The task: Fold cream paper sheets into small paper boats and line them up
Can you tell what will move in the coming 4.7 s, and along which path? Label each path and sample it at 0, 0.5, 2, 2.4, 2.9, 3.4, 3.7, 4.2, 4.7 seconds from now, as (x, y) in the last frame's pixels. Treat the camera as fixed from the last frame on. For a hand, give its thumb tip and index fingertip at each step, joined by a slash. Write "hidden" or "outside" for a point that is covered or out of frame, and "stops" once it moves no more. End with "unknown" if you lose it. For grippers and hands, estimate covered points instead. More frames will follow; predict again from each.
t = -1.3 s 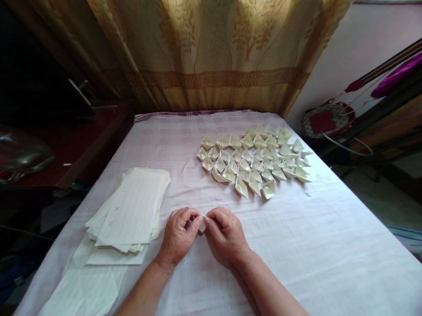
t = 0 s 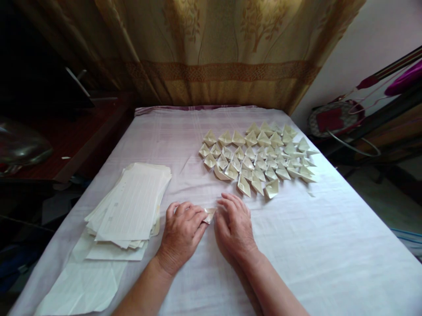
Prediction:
small cream paper boat: (208, 215) (207, 217) (206, 215) (203, 213) (202, 211) (206, 206) (204, 219) (204, 222) (205, 216)
left hand: (205, 222)/(209, 216) (204, 220)/(207, 217) (202, 218)/(205, 218) (199, 215)/(203, 213) (198, 215)/(202, 212) (198, 215)/(200, 214) (194, 222)/(200, 219) (202, 227)/(203, 226) (199, 218)/(201, 216)
right hand: (221, 213)/(215, 205) (217, 222)/(211, 218) (213, 217)/(211, 218) (210, 211)/(210, 214) (208, 205)/(209, 208) (210, 213)/(204, 199) (212, 221)/(211, 219) (207, 225)/(205, 228) (209, 219)/(209, 211)

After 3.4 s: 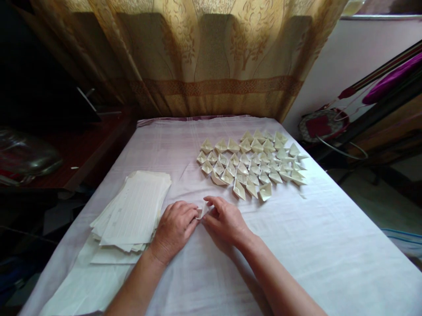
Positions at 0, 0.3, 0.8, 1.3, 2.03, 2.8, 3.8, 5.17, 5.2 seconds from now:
small cream paper boat: (204, 211) (202, 223) (202, 225) (203, 220) (202, 219) (200, 225) (197, 219) (200, 215) (199, 214)
left hand: (197, 220)/(199, 218) (193, 226)/(198, 223) (201, 231)/(201, 230) (198, 222)/(199, 220) (199, 227)/(200, 215) (206, 229)/(200, 221) (195, 219)/(195, 214) (197, 237)/(200, 216) (197, 238)/(200, 217)
right hand: (208, 217)/(202, 203) (210, 224)/(208, 223) (205, 229)/(203, 232) (207, 223)/(207, 215) (214, 227)/(203, 222) (205, 225)/(203, 228) (205, 219)/(201, 220) (204, 229)/(199, 218) (204, 229)/(199, 218)

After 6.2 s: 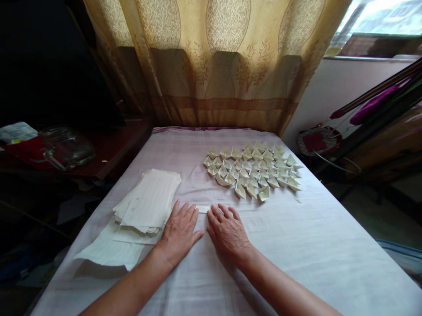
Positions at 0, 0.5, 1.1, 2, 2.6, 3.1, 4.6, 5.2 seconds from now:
small cream paper boat: (203, 209) (203, 209) (206, 207) (209, 212) (202, 213) (199, 210) (201, 221) (202, 219)
left hand: (203, 231)/(200, 211) (204, 231)/(201, 211) (198, 212)/(199, 208) (198, 214)/(203, 214) (200, 211)/(200, 209) (197, 211)/(195, 202) (197, 219)/(200, 210) (196, 216)/(202, 212)
right hand: (208, 225)/(205, 212) (208, 226)/(203, 214) (220, 217)/(218, 205) (208, 214)/(209, 209) (208, 209)/(209, 217) (207, 210)/(204, 215) (207, 218)/(205, 216) (206, 215)/(206, 217)

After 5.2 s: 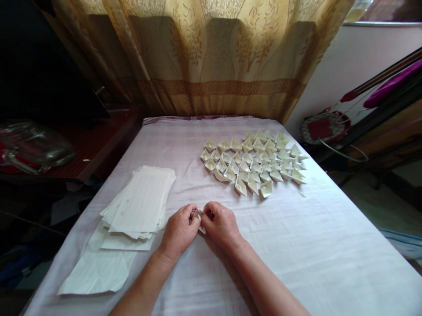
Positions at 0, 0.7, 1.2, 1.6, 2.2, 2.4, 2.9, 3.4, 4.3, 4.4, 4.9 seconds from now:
small cream paper boat: (200, 219) (198, 222) (197, 219) (197, 219) (200, 214) (204, 211) (205, 207) (206, 212) (199, 206) stops
left hand: (194, 216)/(200, 212) (193, 209)/(197, 209) (192, 209)/(194, 210) (189, 211)/(192, 215) (190, 208)/(193, 207) (190, 208)/(193, 206) (190, 210)/(192, 206) (197, 215)/(199, 202) (194, 211)/(195, 201) (193, 209)/(194, 200) (196, 212)/(198, 200)
right hand: (204, 215)/(205, 217) (207, 217)/(205, 217) (204, 224)/(205, 231) (205, 223)/(206, 229) (207, 222)/(207, 226) (213, 218)/(210, 220) (215, 215)/(210, 217) (214, 212)/(216, 221) (210, 211)/(211, 202) (207, 216)/(206, 213) (204, 215)/(198, 209)

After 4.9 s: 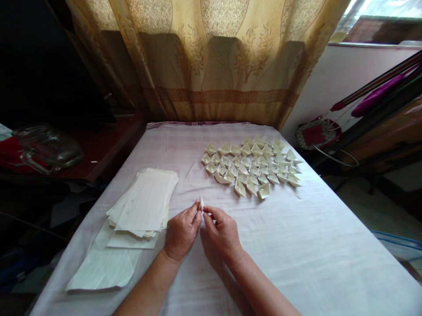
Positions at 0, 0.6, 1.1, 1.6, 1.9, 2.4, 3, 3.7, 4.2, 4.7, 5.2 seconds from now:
small cream paper boat: (201, 205) (199, 205) (197, 203) (196, 204) (194, 203) (198, 206) (213, 217) (207, 214) (207, 217) (208, 217) (208, 210)
left hand: (198, 212)/(200, 201) (197, 212)/(199, 201) (195, 209)/(197, 202) (191, 210)/(190, 199) (189, 210)/(189, 195) (195, 213)/(196, 199) (204, 217)/(208, 214) (197, 214)/(200, 209) (197, 213)/(197, 216) (201, 214)/(202, 218) (199, 205)/(200, 208)
right hand: (206, 215)/(200, 210) (203, 210)/(197, 211) (202, 209)/(196, 208) (200, 213)/(194, 205) (199, 213)/(194, 203) (207, 211)/(200, 203) (226, 217)/(217, 210) (220, 221)/(214, 222) (220, 219)/(220, 212) (216, 215)/(213, 219) (216, 214)/(210, 206)

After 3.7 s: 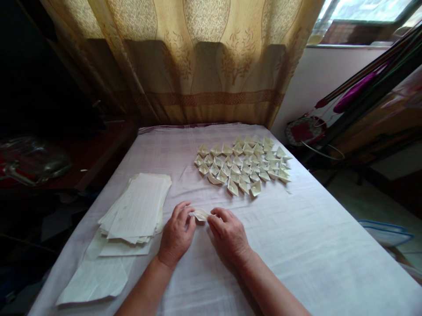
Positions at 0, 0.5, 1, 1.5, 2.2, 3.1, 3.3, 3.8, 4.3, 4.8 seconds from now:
small cream paper boat: (200, 215) (201, 219) (202, 218) (202, 212) (193, 166) (194, 169) stops
left hand: (190, 216)/(193, 210) (190, 215)/(191, 218) (195, 216)/(196, 220) (192, 206)/(194, 210) (183, 193)/(186, 193) (183, 194)/(186, 194) (183, 194)/(187, 194) (187, 204)/(192, 202) (152, 221)/(148, 208) (154, 222)/(148, 206)
right hand: (213, 221)/(208, 222) (213, 220)/(213, 213) (210, 215)/(207, 220) (209, 215)/(203, 207) (197, 173)/(196, 175) (195, 181)/(194, 183) (204, 200)/(200, 201) (209, 211)/(204, 213) stops

